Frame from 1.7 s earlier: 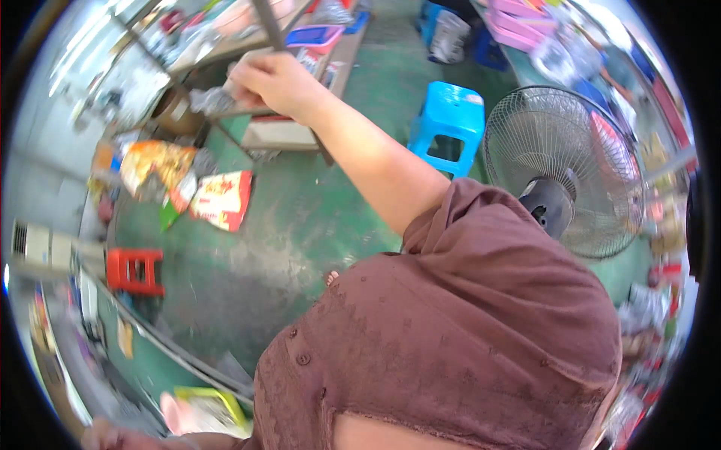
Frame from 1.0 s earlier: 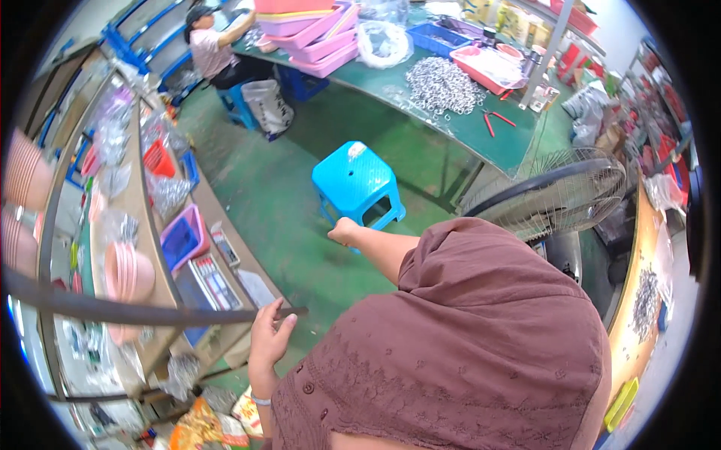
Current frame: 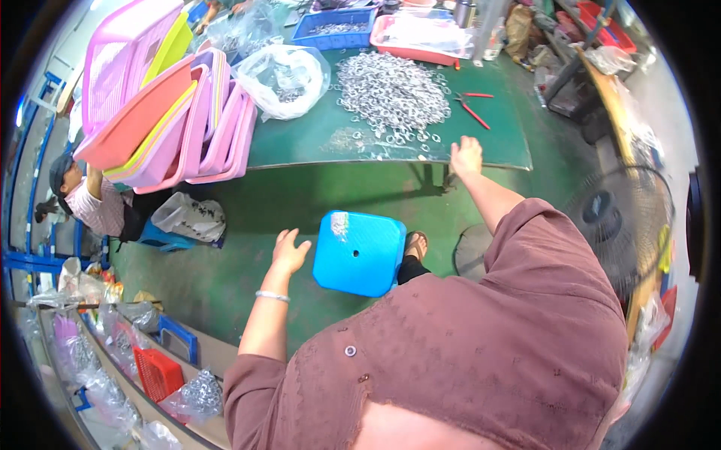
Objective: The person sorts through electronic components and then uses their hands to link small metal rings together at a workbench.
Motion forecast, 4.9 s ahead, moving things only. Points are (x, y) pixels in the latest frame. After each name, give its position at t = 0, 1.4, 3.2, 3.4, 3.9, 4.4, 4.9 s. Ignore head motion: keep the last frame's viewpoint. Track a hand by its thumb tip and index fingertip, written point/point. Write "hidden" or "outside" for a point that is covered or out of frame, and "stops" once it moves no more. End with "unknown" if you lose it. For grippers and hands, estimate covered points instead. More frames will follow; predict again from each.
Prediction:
left hand: (308, 245)/(294, 232) (330, 151)/(321, 128) (342, 132)/(345, 128) (341, 132)/(343, 129) (342, 136)/(344, 128) (337, 133)/(339, 126) (334, 132)/(337, 124)
right hand: (451, 146)/(460, 142) (476, 125)/(486, 118) (350, 132)/(347, 130) (347, 130)/(345, 132) (347, 131)/(345, 130) (352, 131)/(350, 122) (365, 121)/(362, 117)

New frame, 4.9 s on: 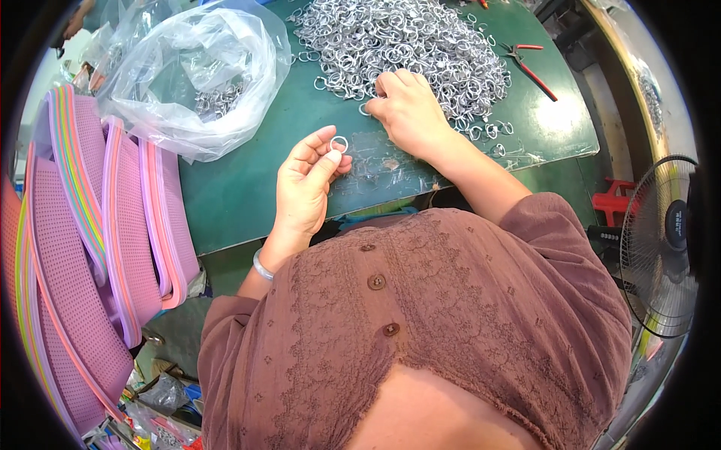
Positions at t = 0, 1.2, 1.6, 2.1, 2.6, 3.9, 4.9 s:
small silver metal ring: (338, 144) (347, 162) (344, 161) (341, 161) (337, 164) (338, 157) (345, 156)
small silver metal ring: (365, 109) (359, 125) (356, 141) (348, 150) hidden hidden hidden
small silver metal ring: hidden hidden hidden hidden (395, 121) (368, 138) (353, 143)
left hand: (335, 152)/(331, 130) (344, 142)/(358, 145) (351, 142)/(358, 139) (342, 156)/(350, 133) (340, 147)/(348, 136) (366, 150)/(363, 144) (348, 147)/(357, 130)
right hand: (381, 112)/(372, 105) (370, 134)/(357, 109) (376, 143)/(362, 102) (417, 112)/(411, 105) (398, 117)/(395, 111) (378, 147)/(367, 116) (424, 135)/(417, 128)

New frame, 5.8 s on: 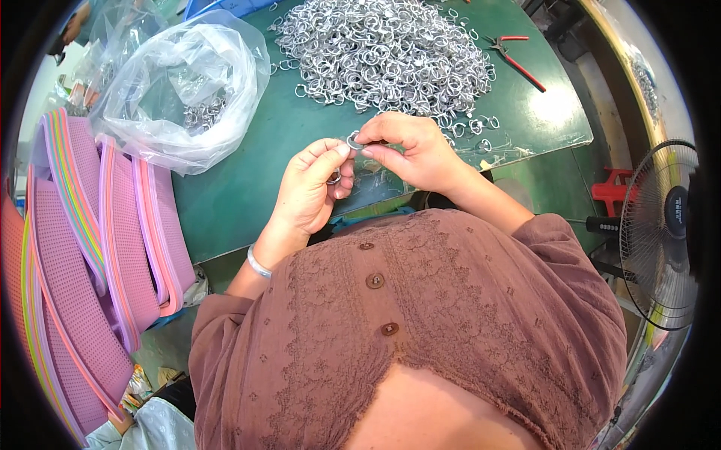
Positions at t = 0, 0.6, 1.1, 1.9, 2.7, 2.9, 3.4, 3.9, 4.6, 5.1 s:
small silver metal ring: (333, 177) (334, 179) (334, 181) (326, 170) (319, 163) (317, 161) (321, 166) (317, 163) (327, 167) (326, 167)
small silver metal ring: (355, 141) (352, 145) (354, 144) (331, 159) hidden hidden hidden hidden hidden hidden
small silver metal ring: hidden hidden hidden hidden (341, 128) (334, 130) (335, 133) (325, 133) hidden hidden
left hand: (342, 146)/(348, 152) (345, 150)/(349, 152) (340, 152)/(350, 152) (327, 154)/(329, 148) (333, 130)/(335, 134) (321, 126)/(323, 139) (323, 131)/(329, 144) (315, 135)/(325, 140) (331, 143)/(342, 139) (333, 139)/(339, 140)
right hand: (368, 150)/(364, 141) (364, 150)/(359, 144) (371, 144)/(366, 129) (398, 92)/(399, 88) (355, 122)/(349, 127) (352, 135)/(346, 124) (350, 140)/(346, 135) (363, 126)/(352, 112) (367, 126)/(354, 115) (370, 114)/(364, 108)

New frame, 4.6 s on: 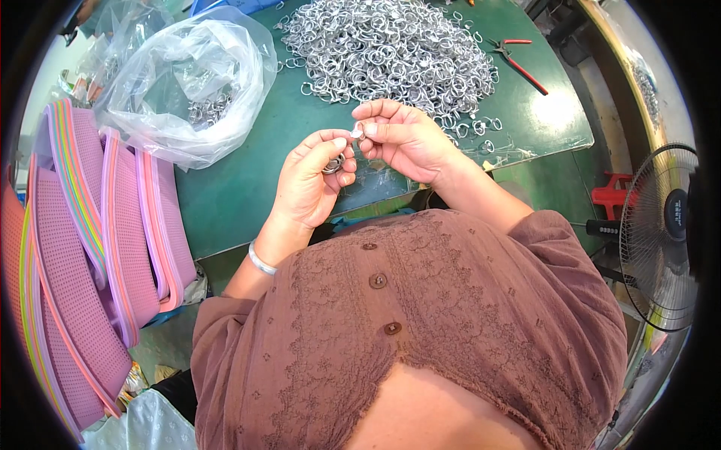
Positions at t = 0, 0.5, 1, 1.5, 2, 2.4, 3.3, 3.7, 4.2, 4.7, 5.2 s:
small silver metal ring: (332, 164) (331, 164) (329, 164) (323, 159) (318, 147) (325, 167) (324, 166) (323, 162) (299, 151) (277, 141) (255, 132)
small silver metal ring: (357, 132) (349, 134) (340, 137) hidden hidden hidden hidden hidden hidden hidden hidden
small silver metal ring: hidden hidden hidden hidden (347, 122) (344, 133) (340, 134) (327, 136) hidden hidden hidden
small silver metal ring: hidden hidden hidden hidden (354, 126) (354, 136) (349, 136) (355, 131) (352, 132) (333, 134) hidden
left hand: (337, 140)/(347, 137) (338, 136)/(344, 138) (330, 137)/(343, 135) (318, 140)/(334, 131) (340, 133)/(339, 125) (327, 135)/(339, 134) (326, 135)/(335, 137) (322, 136)/(335, 131) (338, 138)/(347, 135) (325, 138)/(331, 134) (246, 112)/(258, 101)
right hand: (372, 124)/(360, 114) (375, 113)/(370, 107) (378, 93)/(381, 93) (375, 91)/(372, 89) (357, 115)/(352, 116) (357, 124)/(352, 132) (355, 127)/(348, 129) (360, 124)/(350, 121) (360, 125)/(352, 116) (364, 121)/(358, 109) (393, 119)/(383, 87)

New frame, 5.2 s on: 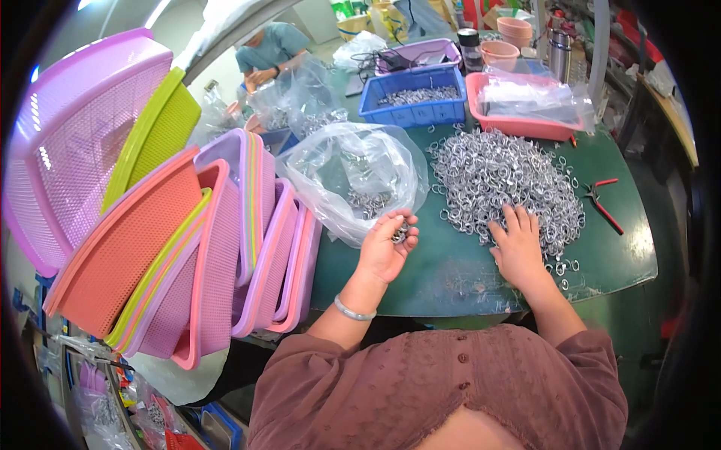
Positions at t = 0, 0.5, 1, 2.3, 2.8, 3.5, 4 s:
small silver metal ring: hidden hidden hidden (472, 248) (465, 252) (458, 260) (451, 255)
left hand: (398, 217)/(407, 212) (356, 171)/(350, 165) (421, 214)/(421, 200) (467, 253)/(465, 241) (457, 256)/(456, 252) (454, 257)/(456, 261) (441, 252)/(453, 256)
right hand: (498, 250)/(495, 223) (495, 247)/(493, 241) (485, 254)/(482, 247) (476, 253)/(470, 224) (470, 259)/(471, 240) (464, 270)/(465, 264) (486, 229)/(482, 227)

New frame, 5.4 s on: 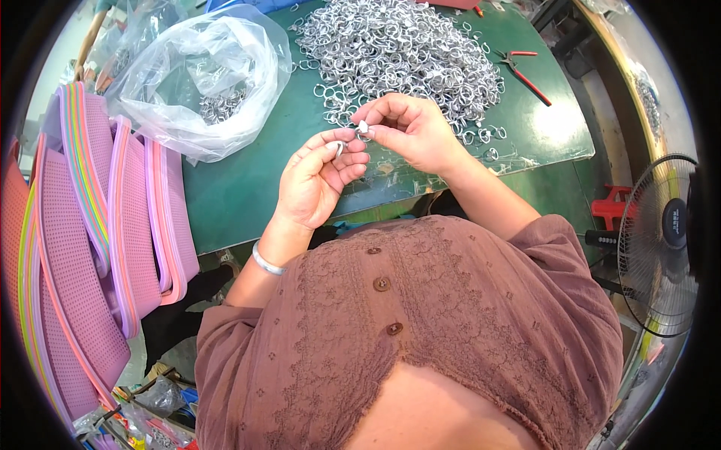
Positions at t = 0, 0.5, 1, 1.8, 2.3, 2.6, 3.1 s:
small silver metal ring: (336, 148) (340, 169) (342, 169) (330, 163) (332, 173) stops
small silver metal ring: (363, 130) (355, 137) (352, 141) (333, 155) hidden hidden hidden
left hand: (330, 142)/(350, 132) (339, 143)/(350, 145) (345, 142)/(348, 144) (324, 151)/(334, 139) (336, 149)/(342, 143) stops
right hand: (370, 129)/(364, 123) (368, 140)/(368, 134) (367, 144)/(366, 138) (382, 130)/(373, 121) (378, 135)/(371, 128) (375, 138)/(367, 130) (381, 122)/(377, 116)

